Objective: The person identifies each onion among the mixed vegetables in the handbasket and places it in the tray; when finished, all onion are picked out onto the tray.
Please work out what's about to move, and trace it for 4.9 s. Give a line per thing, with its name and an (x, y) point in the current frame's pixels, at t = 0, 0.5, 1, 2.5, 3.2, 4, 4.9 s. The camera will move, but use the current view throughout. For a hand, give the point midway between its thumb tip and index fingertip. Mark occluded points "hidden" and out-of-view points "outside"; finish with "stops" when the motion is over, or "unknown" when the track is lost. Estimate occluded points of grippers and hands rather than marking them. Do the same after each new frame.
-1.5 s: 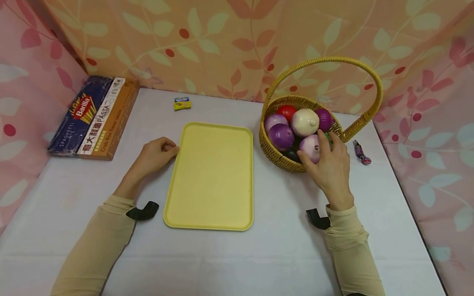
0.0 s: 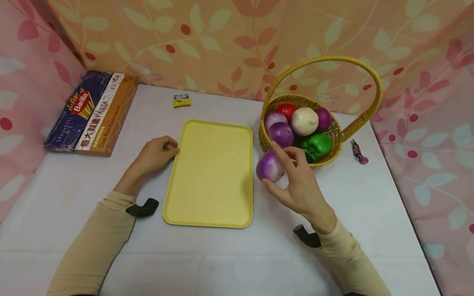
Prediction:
large purple and white onion: (271, 167) (253, 181) (237, 200) (236, 209) stops
lilac and cream onion: (304, 121) (304, 121) (304, 121) (302, 122) (251, 168) (240, 174) (242, 172)
right hand: (267, 164) (252, 181) (238, 204) (300, 124) (250, 170) (239, 176) (280, 130)

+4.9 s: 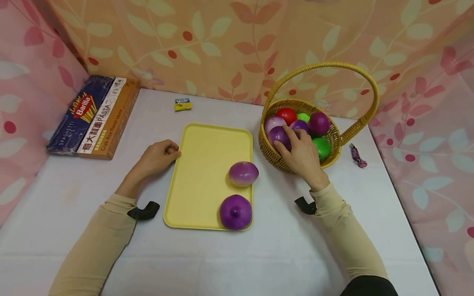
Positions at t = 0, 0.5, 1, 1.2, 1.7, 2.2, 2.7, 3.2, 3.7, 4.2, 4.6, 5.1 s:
mottled purple onion: (279, 138) (280, 131) (241, 144) (240, 148) (241, 145) (229, 151) stops
magenta onion: (319, 124) (319, 124) (319, 124) (319, 124) (319, 124) (319, 123) (319, 124) (238, 166) (203, 210) (204, 212) stops
right hand: (280, 133) (279, 129) (239, 144) (237, 148) (249, 142) (319, 116) (320, 119) (235, 172) (200, 217) (201, 221) (272, 137) (293, 129)

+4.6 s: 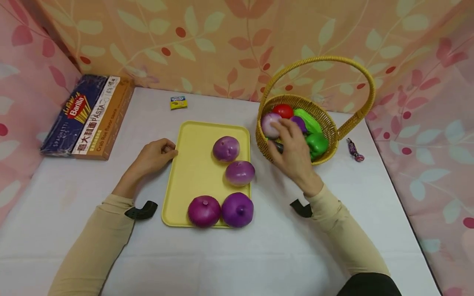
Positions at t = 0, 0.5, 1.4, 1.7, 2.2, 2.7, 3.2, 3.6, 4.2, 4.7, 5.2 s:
dark violet onion: (297, 125) (293, 128) (212, 175) (210, 183) stops
purple onion with pale base: (272, 125) (272, 125) (272, 125) (272, 125) (272, 125) (272, 125) (274, 127) (277, 131) (233, 136) (209, 153) (210, 157)
right hand: (268, 134) (290, 126) (215, 181) (209, 191) (212, 187) (272, 117) (274, 123) (281, 127) (235, 136) (204, 158) (208, 162)

